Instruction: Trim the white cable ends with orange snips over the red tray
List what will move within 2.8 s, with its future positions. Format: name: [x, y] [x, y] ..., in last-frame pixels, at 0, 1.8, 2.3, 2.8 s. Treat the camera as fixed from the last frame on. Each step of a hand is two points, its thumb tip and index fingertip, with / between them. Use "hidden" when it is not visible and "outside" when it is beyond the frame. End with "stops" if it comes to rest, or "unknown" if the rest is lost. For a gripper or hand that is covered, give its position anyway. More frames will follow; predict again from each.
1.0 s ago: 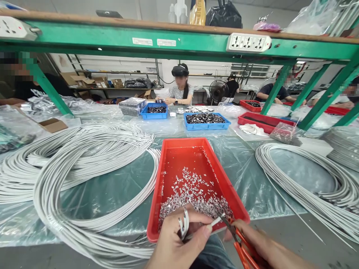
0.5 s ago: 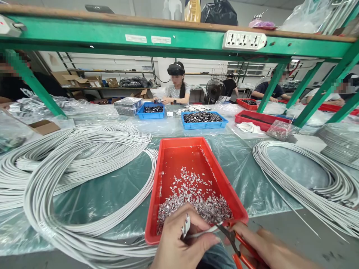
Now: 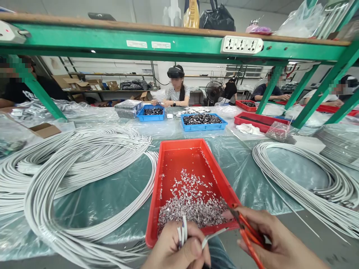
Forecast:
orange-handled snips: [245, 229] [211, 207] [225, 195] [218, 190]
bunch of white cables: [184, 234] [186, 229] [185, 230] [175, 233]
right hand: [239, 244]/[227, 218] [198, 217]/[204, 231] [207, 191]/[215, 210] [212, 188]/[223, 197]

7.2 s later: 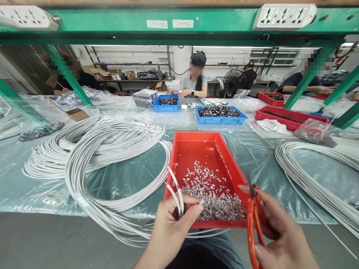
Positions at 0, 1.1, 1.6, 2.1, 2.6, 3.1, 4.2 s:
orange-handled snips: [254, 213] [222, 227] [222, 227] [221, 226] [245, 205] [234, 204] [239, 214]
bunch of white cables: [179, 202] [185, 201] [186, 202] [187, 202] [185, 205] [190, 206] [191, 205]
left hand: [202, 205]/[204, 210] [204, 208]/[199, 215] [207, 209]/[202, 217] [207, 212]/[202, 219] [208, 210]/[203, 219] [209, 213]/[207, 230] [209, 205]/[205, 213]
right hand: [244, 235]/[242, 190] outside/[216, 215] unknown

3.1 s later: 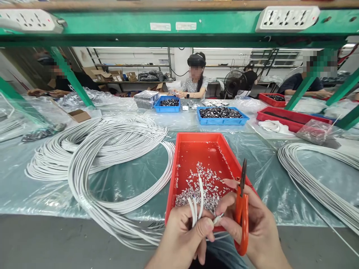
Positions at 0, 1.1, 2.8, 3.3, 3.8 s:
orange-handled snips: [242, 208] [246, 218] hidden hidden hidden
bunch of white cables: [196, 209] [197, 208] hidden [198, 216] [199, 216]
left hand: [217, 217]/[213, 234] [215, 208]/[211, 216] unknown
right hand: [219, 215]/[227, 183] [215, 212]/[221, 213] unknown

